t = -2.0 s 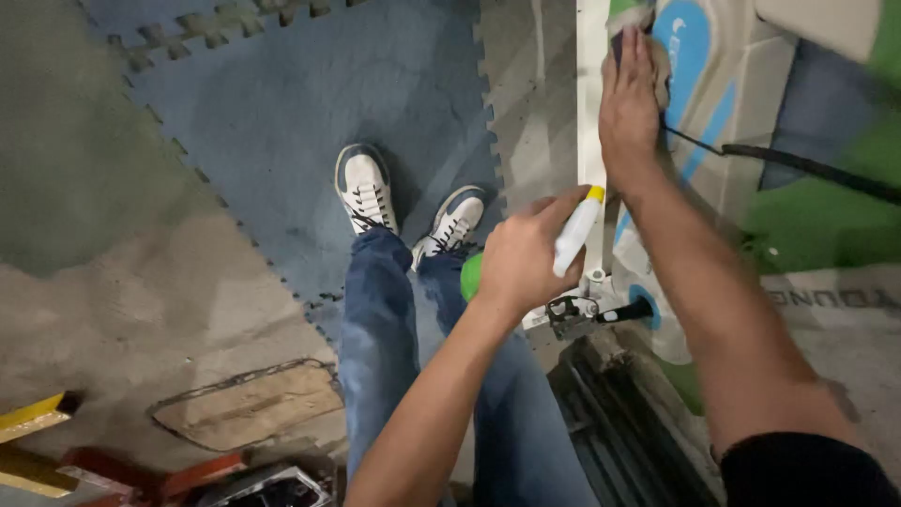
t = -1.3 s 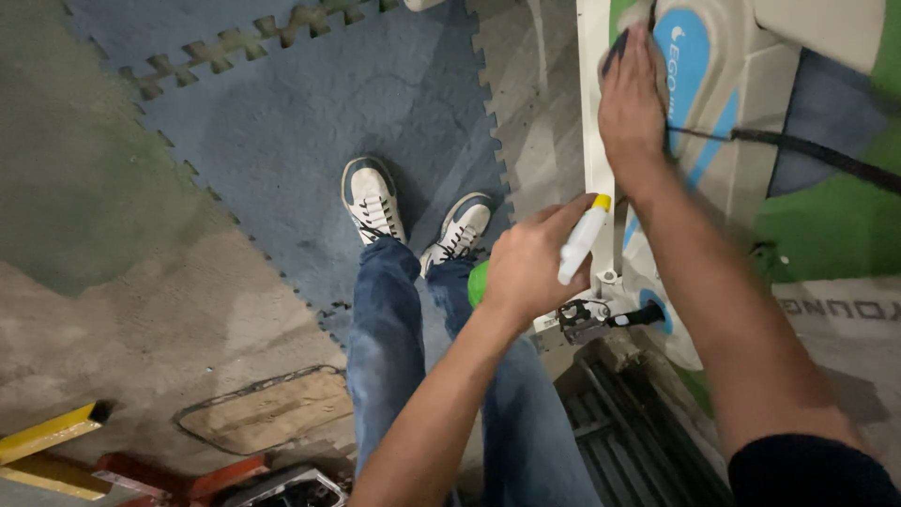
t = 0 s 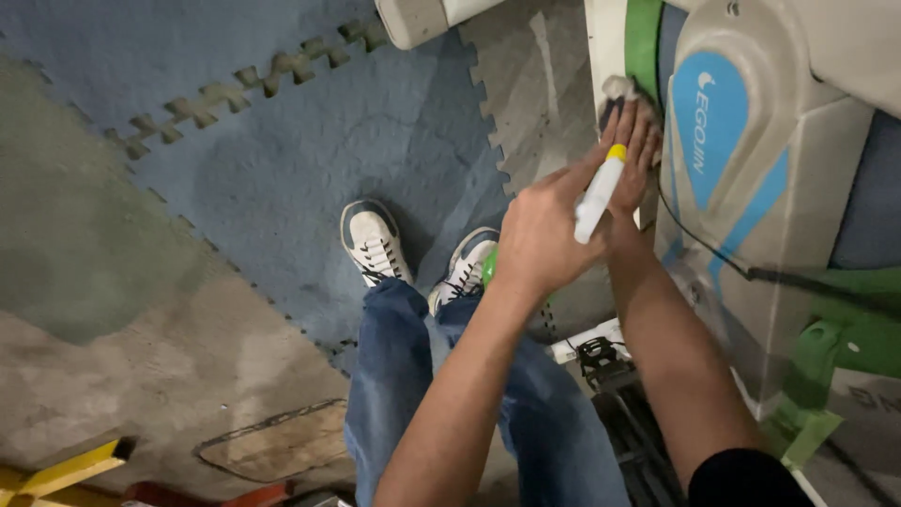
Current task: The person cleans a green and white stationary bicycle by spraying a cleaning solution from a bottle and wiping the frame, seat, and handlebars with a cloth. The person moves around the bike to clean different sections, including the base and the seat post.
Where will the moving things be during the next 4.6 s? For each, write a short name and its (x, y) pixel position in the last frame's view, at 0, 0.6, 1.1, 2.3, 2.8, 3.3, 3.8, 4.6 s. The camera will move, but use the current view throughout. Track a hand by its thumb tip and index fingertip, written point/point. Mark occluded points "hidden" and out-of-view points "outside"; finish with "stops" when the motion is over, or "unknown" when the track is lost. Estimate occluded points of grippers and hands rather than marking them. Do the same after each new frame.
green spray bottle with white and yellow nozzle: (560, 225) (539, 237) (537, 242) (548, 204) (541, 216) (541, 241) (556, 280) (559, 323)
gray and dark cleaning cloth: (622, 101) (639, 138) (610, 121) (573, 19) (598, 82) (608, 124) (614, 148) (634, 216)
left hand: (603, 216)/(608, 146) (584, 225)/(589, 161) (578, 235)/(582, 169) (587, 193)/(594, 137) (582, 197)/(587, 140) (573, 222)/(579, 175) (589, 267)/(596, 220) (577, 300)/(582, 267)
right hand: (610, 135)/(624, 103) (599, 190)/(615, 150) (598, 137)/(613, 105) (569, 39)/outside (578, 106)/(594, 64) (581, 137)/(595, 109) (595, 163)/(625, 138) (627, 223)/(639, 212)

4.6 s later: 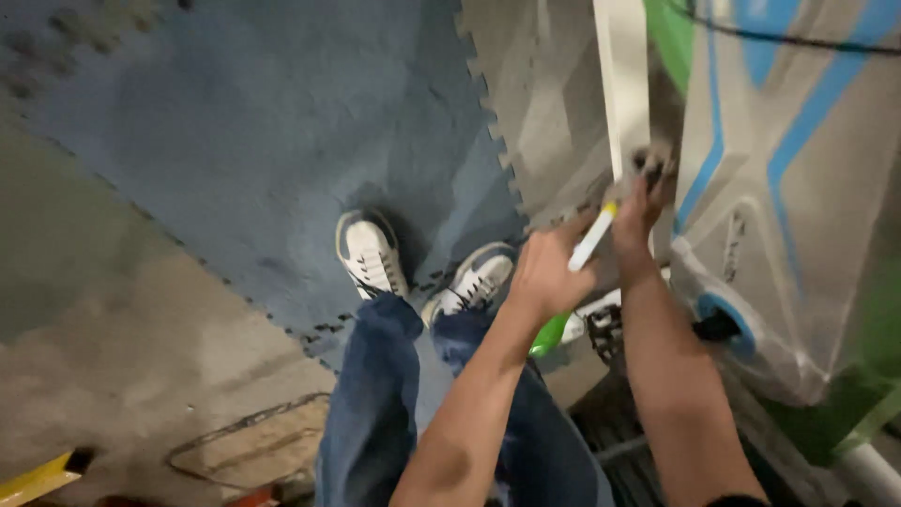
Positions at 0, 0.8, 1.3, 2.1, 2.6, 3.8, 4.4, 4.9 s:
green spray bottle with white and yellow nozzle: (569, 286) (588, 241) (578, 264) (578, 300) (571, 307) outside outside outside
gray and dark cleaning cloth: (648, 168) (637, 147) (636, 201) (629, 227) (624, 242) (731, 325) (812, 374) (757, 371)
left hand: (591, 253)/(595, 210) (620, 204)/(613, 173) (602, 241)/(607, 210) (630, 277)/(625, 259) (611, 291)/(621, 262) (804, 476)/(823, 426) outside outside
right hand: (640, 176)/(653, 164) (604, 156)/(632, 132) (604, 212)/(640, 191) (626, 209)/(655, 191) (607, 225)/(635, 207) (743, 341)/(753, 320) (778, 363)/(807, 374) (738, 388)/(756, 372)

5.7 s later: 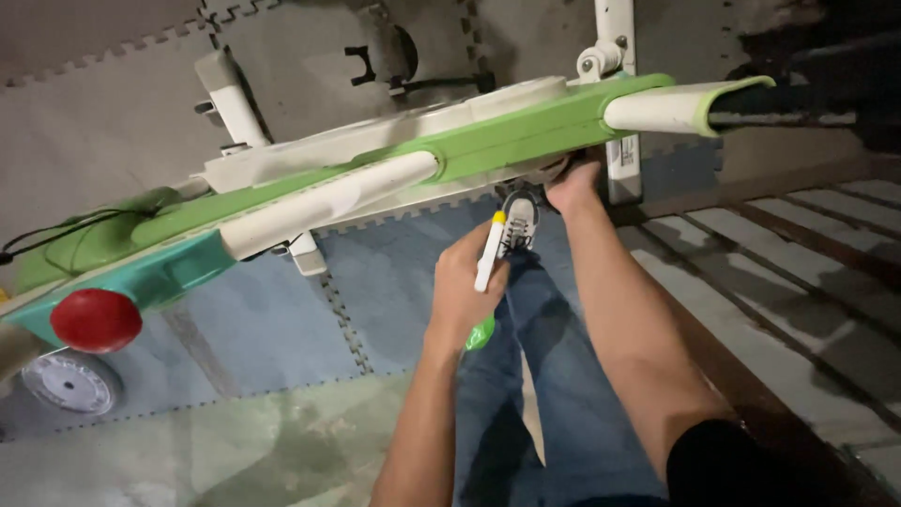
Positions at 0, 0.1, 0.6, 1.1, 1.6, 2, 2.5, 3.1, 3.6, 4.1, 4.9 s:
green spray bottle with white and yellow nozzle: (483, 289) (487, 278) (465, 277) (409, 295) (412, 284) (457, 278) (474, 266) (462, 267) (442, 261) (457, 258) (475, 254)
gray and dark cleaning cloth: (558, 169) (560, 172) (600, 126) (464, 153) (473, 133) (533, 153) (533, 149) (525, 141) (492, 201) (502, 141) (538, 143)
left hand: (500, 261)/(495, 222) (505, 248)/(503, 209) (487, 239)/(481, 231) (433, 264)/(435, 219) (440, 254)/(453, 208) (485, 249)/(502, 222) (501, 243)/(524, 205) (492, 250)/(505, 229) (473, 245)/(487, 230) (483, 244)/(500, 228) (504, 243)/(521, 222)
right hand: (593, 129)/(566, 113) (580, 142)/(558, 125) (591, 165)/(597, 140) (461, 192)/(455, 156) (473, 182)/(461, 141) (522, 168)/(544, 151) (531, 151)/(519, 148) (539, 135)/(523, 117) (504, 205)/(499, 198) (506, 137)/(533, 134) (516, 140)/(533, 129)

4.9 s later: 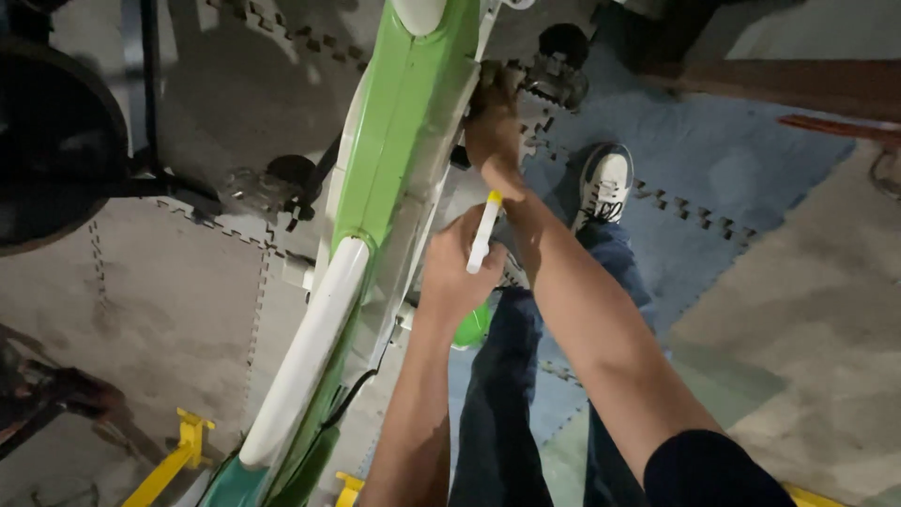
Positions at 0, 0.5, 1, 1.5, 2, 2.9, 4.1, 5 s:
green spray bottle with white and yellow nozzle: (474, 284) (495, 248) (516, 210) (511, 196) (513, 201) (518, 159) (522, 148) (523, 167)
gray and dark cleaning cloth: (491, 87) (543, 69) (550, 91) (551, 46) (572, 113) (570, 3) (577, 7) (576, 14)
black bike pedal with strap: (555, 82) (557, 76) (547, 99) (551, 85) (547, 84) (565, 82) (568, 71) (557, 73)
left hand: (493, 246)/(493, 207) (517, 208)/(511, 165) (517, 158)/(527, 164) (539, 144)/(529, 103) (540, 146)/(533, 123) (552, 110)/(541, 43) (560, 96)/(555, 44) (536, 112)/(537, 103)
right hand: (470, 110)/(473, 85) (532, 100)/(528, 65) (575, 108)/(562, 91) (531, 66)/(533, 43) (585, 111)/(587, 100) (576, 24)/outside (578, 25)/outside (590, 44)/(589, 15)

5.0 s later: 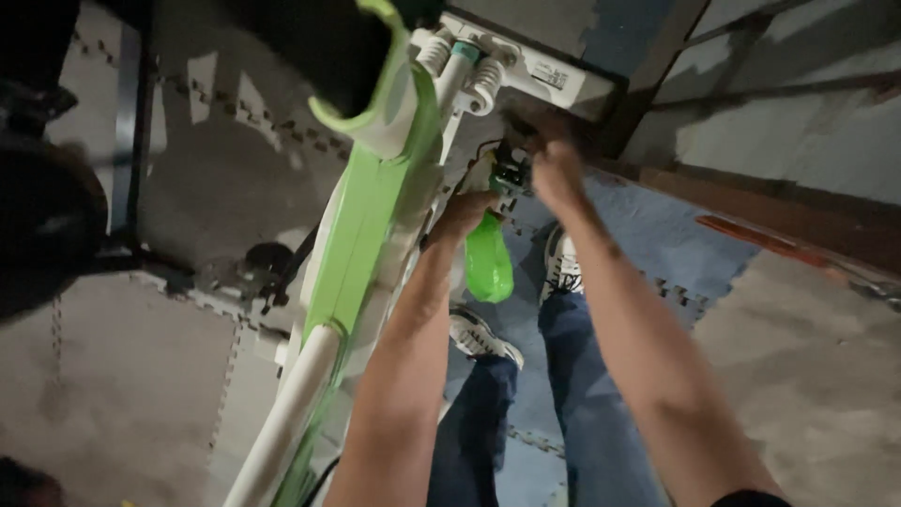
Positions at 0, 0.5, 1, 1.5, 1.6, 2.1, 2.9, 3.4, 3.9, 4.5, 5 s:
green spray bottle with white and yellow nozzle: (487, 246) (491, 291) (483, 297) (469, 298) (470, 299) (464, 299) (473, 278) (510, 216) (520, 204) (524, 211) (524, 211)
gray and dark cleaning cloth: (525, 123) (523, 193) (505, 215) (497, 159) (507, 160) (507, 168) (555, 160) (593, 135) (567, 77) (552, 100) (496, 82)
black bike pedal with strap: (512, 169) (501, 194) (509, 186) (494, 194) (497, 196) (495, 196) (502, 187) stops
left hand: (497, 199)/(497, 190) (503, 268)/(492, 262) (485, 247)/(481, 212) (483, 252)/(482, 261) (483, 253)/(483, 254) (481, 252)/(482, 255) (493, 221)/(487, 213) (526, 156)/(522, 148) (535, 131)/(531, 138) (536, 144)/(532, 161) (523, 142)/(529, 150)
right hand: (539, 146)/(537, 123) (518, 198)/(534, 192) (510, 255)/(499, 235) (501, 164)/(491, 150) (531, 190)/(516, 170) (499, 164)/(498, 157) (561, 164)/(565, 159) (593, 121)/(600, 109) (565, 93)/(578, 75) (548, 128)/(536, 105) (495, 101)/(497, 88)

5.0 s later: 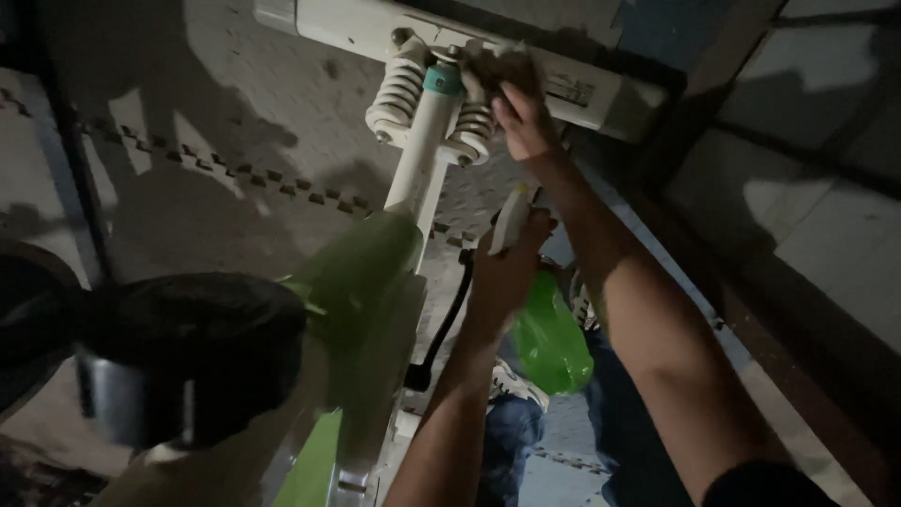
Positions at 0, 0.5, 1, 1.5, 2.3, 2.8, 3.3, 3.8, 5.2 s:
green spray bottle with white and yellow nozzle: (543, 317) (516, 316) (494, 380) (493, 383) (503, 375) (502, 388) (487, 496) outside outside
gray and dark cleaning cloth: (500, 76) (485, 98) (401, 162) (442, 160) (477, 117) (472, 143) (463, 187) (350, 350) hidden
left hand: (537, 219)/(547, 219) (516, 228)/(522, 222) (502, 297)/(502, 283) (488, 292)/(490, 269) (497, 280)/(491, 251) (501, 302)/(500, 294) (474, 409)/(470, 371) outside outside
right hand: (501, 103)/(502, 83) (472, 129)/(468, 114) (411, 176)/(395, 156) (448, 186)/(425, 182) (447, 153)/(455, 102) (483, 166)/(471, 162) (468, 187)/(463, 155) (349, 355)/(341, 305) (380, 147)/(436, 23)

